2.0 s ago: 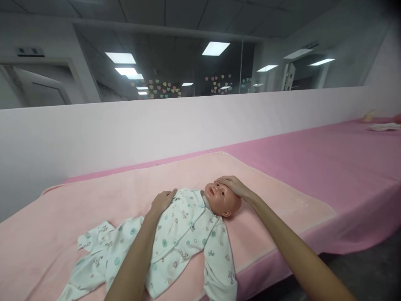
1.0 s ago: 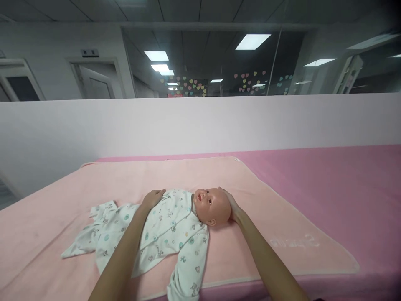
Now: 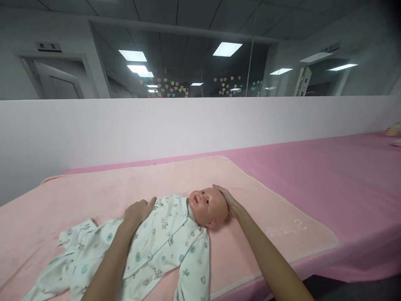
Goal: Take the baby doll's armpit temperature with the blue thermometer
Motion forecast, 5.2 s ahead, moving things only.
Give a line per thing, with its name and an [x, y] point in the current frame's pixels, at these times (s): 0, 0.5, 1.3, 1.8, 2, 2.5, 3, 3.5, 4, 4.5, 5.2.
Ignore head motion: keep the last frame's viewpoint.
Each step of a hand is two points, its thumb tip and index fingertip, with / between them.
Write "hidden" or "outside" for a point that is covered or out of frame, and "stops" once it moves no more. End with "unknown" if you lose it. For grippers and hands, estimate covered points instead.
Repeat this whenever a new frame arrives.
blue-ended glass thermometer: hidden hidden hidden hidden hidden [216, 233] [225, 250] stops
left hand: [156, 198]/[150, 212] [157, 199]/[150, 214] [175, 205]/[177, 196] [170, 196]/[172, 195] [166, 194]/[168, 191] [193, 221]/[192, 221] [173, 198]/[173, 202] [181, 217]/[185, 213] [178, 222]/[180, 218] [181, 221]/[185, 217] [175, 219]/[183, 214]
right hand: [213, 184]/[204, 194] [208, 193]/[203, 190] [210, 189]/[206, 191] [176, 207]/[176, 208] [178, 203]/[178, 202] [245, 233]/[238, 232] [212, 229]/[206, 225] [187, 225]/[178, 220] [183, 223]/[175, 215] [184, 219]/[180, 215] [183, 220]/[184, 210]

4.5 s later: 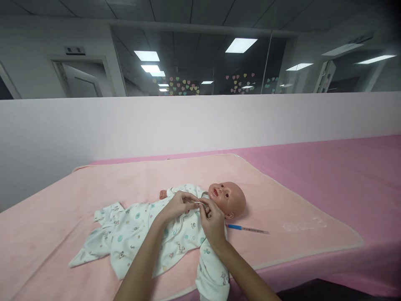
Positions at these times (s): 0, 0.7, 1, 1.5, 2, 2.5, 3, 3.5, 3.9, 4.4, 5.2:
left hand: [200, 206]/[203, 203] [194, 205]/[201, 201] [195, 203]/[201, 198] [196, 203]/[200, 197] [192, 218]/[198, 200] [176, 217]/[183, 207] [181, 222]/[188, 212] [184, 216]/[185, 213] [182, 221]/[182, 224] [157, 229]/[147, 248] [169, 232]/[170, 224]
right hand: [204, 205]/[198, 201] [202, 205]/[202, 197] [202, 205]/[200, 202] [202, 206]/[198, 204] [204, 205]/[200, 201] [186, 215]/[185, 211] [191, 215]/[185, 213] [189, 213]/[184, 215] [190, 213]/[185, 215] [191, 212]/[185, 213] [174, 230]/[166, 225]

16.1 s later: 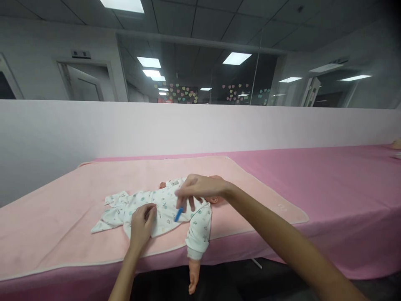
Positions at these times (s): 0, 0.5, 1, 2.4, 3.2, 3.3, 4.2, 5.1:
blue-ended glass thermometer: [182, 208] [187, 204] hidden [212, 165] [187, 210] [184, 215] hidden [227, 213]
left hand: [156, 209]/[157, 209] [156, 210]/[157, 210] [156, 210]/[156, 208] [154, 212]/[157, 210] [155, 212]/[157, 210] [155, 212]/[157, 210] [195, 193]/[196, 188] [194, 196]/[196, 194]
right hand: [194, 187]/[196, 197] [192, 171]/[191, 185] unknown

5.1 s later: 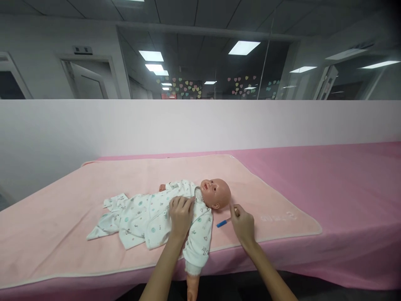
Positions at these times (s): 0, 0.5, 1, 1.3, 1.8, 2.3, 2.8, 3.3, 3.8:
left hand: [193, 201]/[195, 200] [190, 202]/[192, 201] [190, 204]/[192, 201] [188, 206]/[190, 202] [176, 208]/[178, 204] stops
right hand: [229, 207]/[229, 215] [194, 201]/[191, 203] [195, 203]/[191, 202] [198, 203]/[195, 201] stops

